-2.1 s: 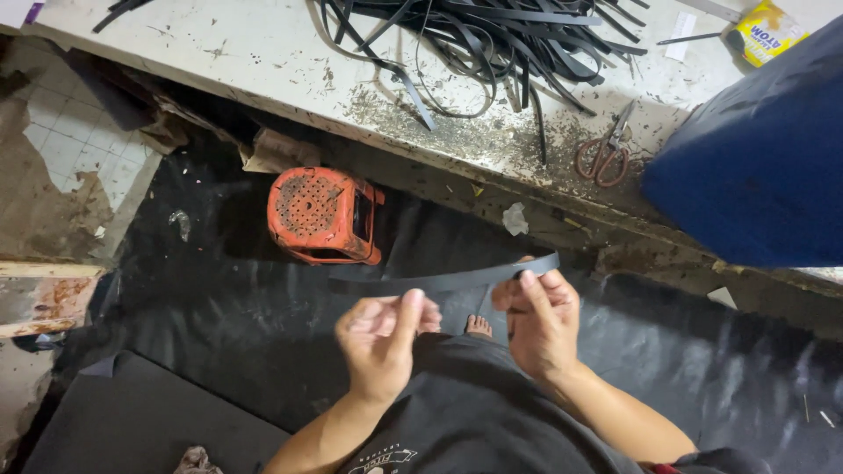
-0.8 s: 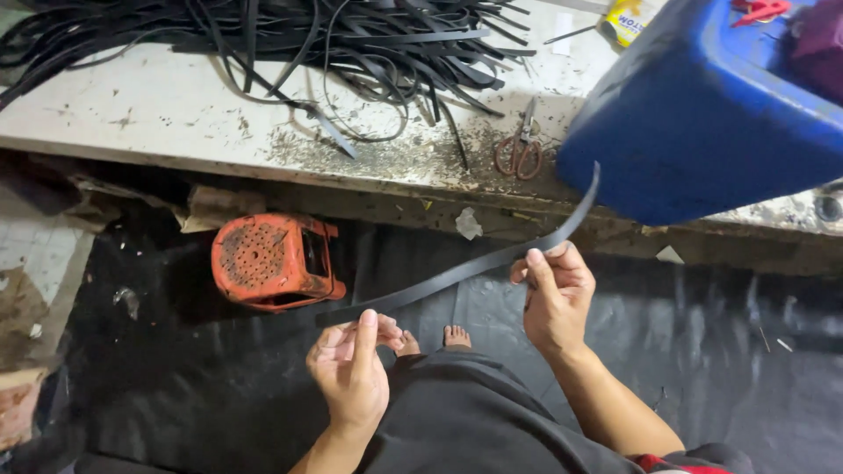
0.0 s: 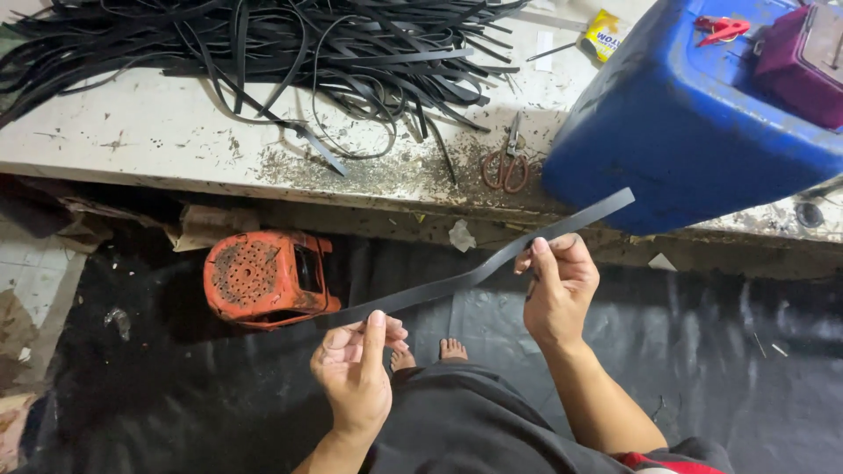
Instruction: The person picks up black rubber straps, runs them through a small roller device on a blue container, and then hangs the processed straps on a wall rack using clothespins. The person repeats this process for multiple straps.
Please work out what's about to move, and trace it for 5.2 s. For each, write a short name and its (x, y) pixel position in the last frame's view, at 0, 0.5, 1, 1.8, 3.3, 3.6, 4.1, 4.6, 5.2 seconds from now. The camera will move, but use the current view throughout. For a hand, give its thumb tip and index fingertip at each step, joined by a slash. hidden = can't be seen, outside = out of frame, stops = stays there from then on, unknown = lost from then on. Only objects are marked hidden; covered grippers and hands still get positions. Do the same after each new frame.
black rubber strap: (477, 275) (455, 261) (298, 277) (19, 323) outside hidden hidden hidden hidden
left hand: (376, 316)/(390, 340) (346, 314)/(352, 326) (232, 338)/(235, 343) outside outside unknown
right hand: (539, 241)/(548, 256) (515, 224)/(526, 242) (371, 237)/(398, 255) (110, 273)/(141, 273) outside unknown

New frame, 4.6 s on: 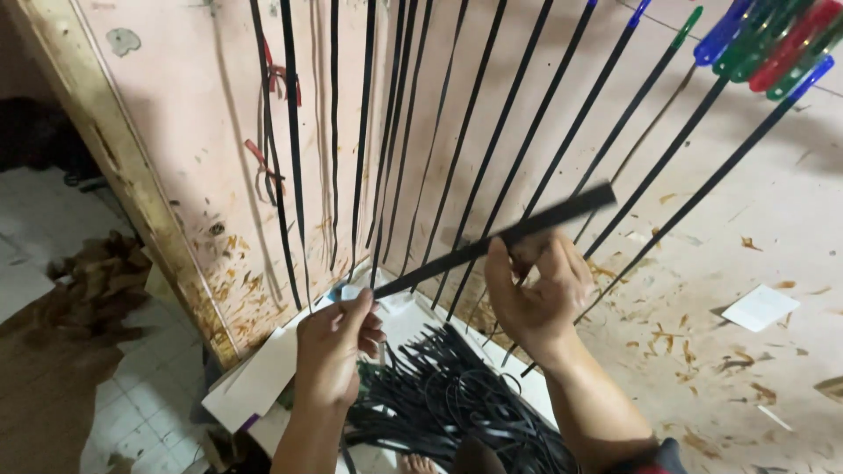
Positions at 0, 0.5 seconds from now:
black rubber strap: (481, 246) (497, 93)
left hand: (369, 300)/(379, 318) (494, 105)/(476, 98)
right hand: (499, 240)/(513, 268) (486, 147)/(493, 168)

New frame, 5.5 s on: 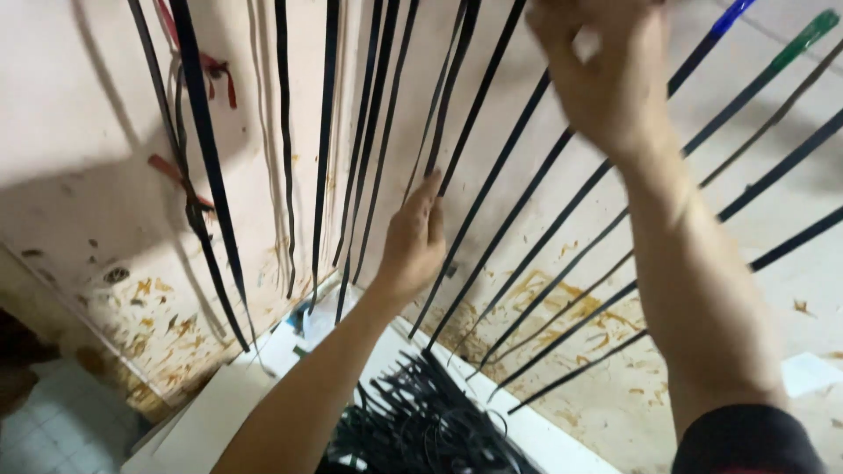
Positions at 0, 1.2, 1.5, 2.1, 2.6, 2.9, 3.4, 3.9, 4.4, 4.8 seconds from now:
left hand: (438, 209)/(438, 172) outside outside outside outside outside outside outside outside outside
right hand: (529, 50)/(533, 45) outside outside outside outside outside outside outside outside outside

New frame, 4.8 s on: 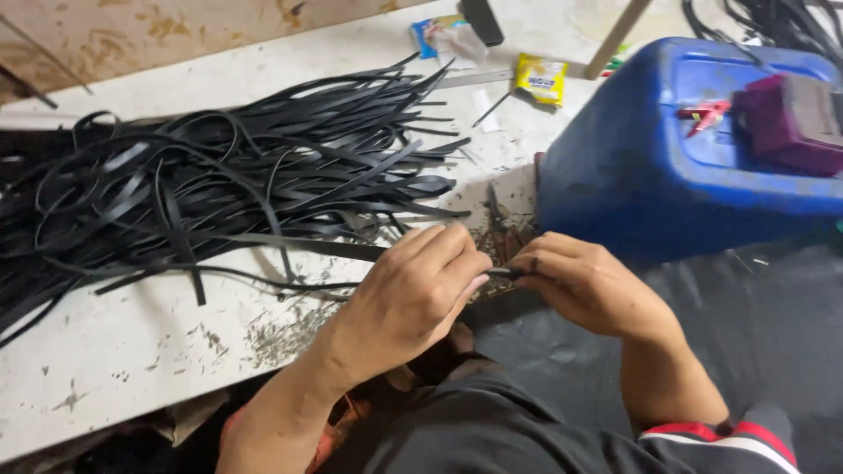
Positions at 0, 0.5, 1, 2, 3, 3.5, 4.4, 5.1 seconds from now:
black rubber strap: (336, 249) (768, 178) outside outside outside outside outside (774, 71)
left hand: (487, 276)/(480, 275) (739, 192)/(719, 182) outside outside outside outside (813, 108)/(808, 105) (834, 112)/(827, 115)
right hand: (517, 277)/(525, 280) (738, 198)/(734, 188) outside outside outside outside outside outside

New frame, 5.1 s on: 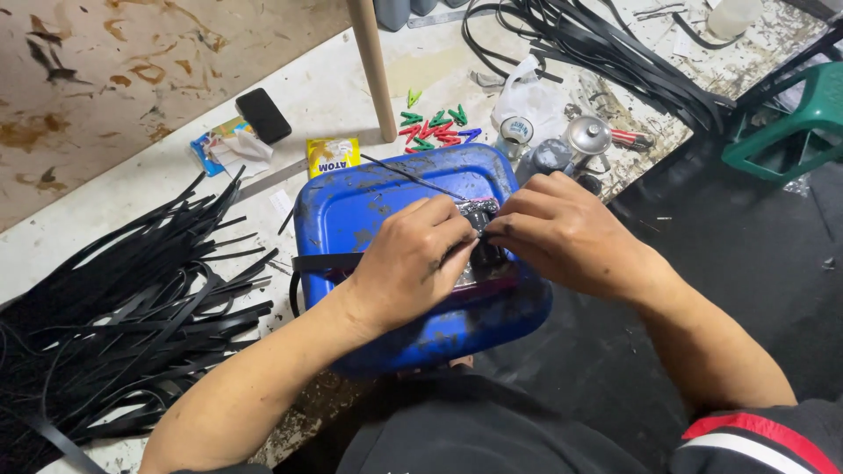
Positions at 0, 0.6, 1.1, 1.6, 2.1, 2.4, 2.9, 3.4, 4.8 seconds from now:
black rubber strap: (336, 262) (336, 258) (483, 237) (481, 236) (482, 237) (492, 233) (490, 235) (487, 237) (483, 238)
right hand: (493, 233)/(501, 232) (499, 231)/(506, 235) (505, 231)/(512, 235) (497, 232)/(504, 234) (501, 230)/(506, 237) (529, 230)/(533, 230) (521, 231)/(525, 235) (507, 231)/(510, 237) (504, 234)/(510, 239)

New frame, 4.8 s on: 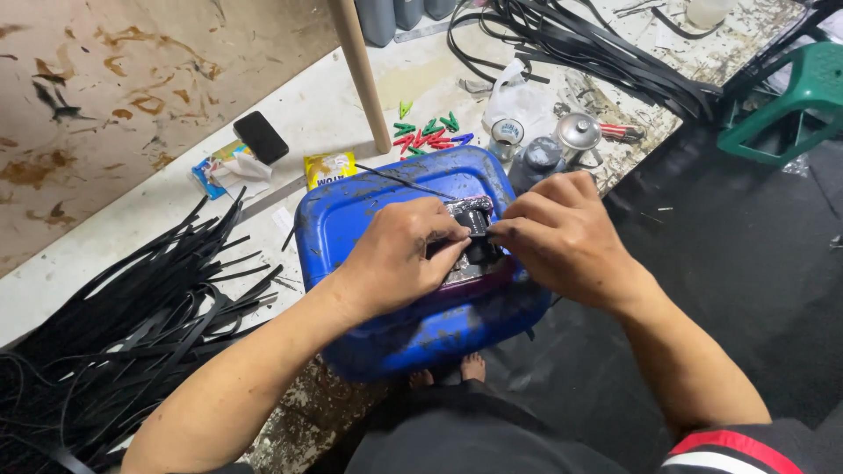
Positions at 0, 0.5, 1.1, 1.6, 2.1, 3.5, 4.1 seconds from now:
black rubber strap: (478, 234) (480, 235) (500, 234) (498, 234) (491, 233) (485, 234) (483, 236)
right hand: (497, 228)/(505, 233) (498, 232)/(505, 232) (536, 229)/(544, 228) (537, 226)/(544, 228) (520, 231)/(528, 230) (499, 233)/(509, 231) (497, 232)/(507, 229)

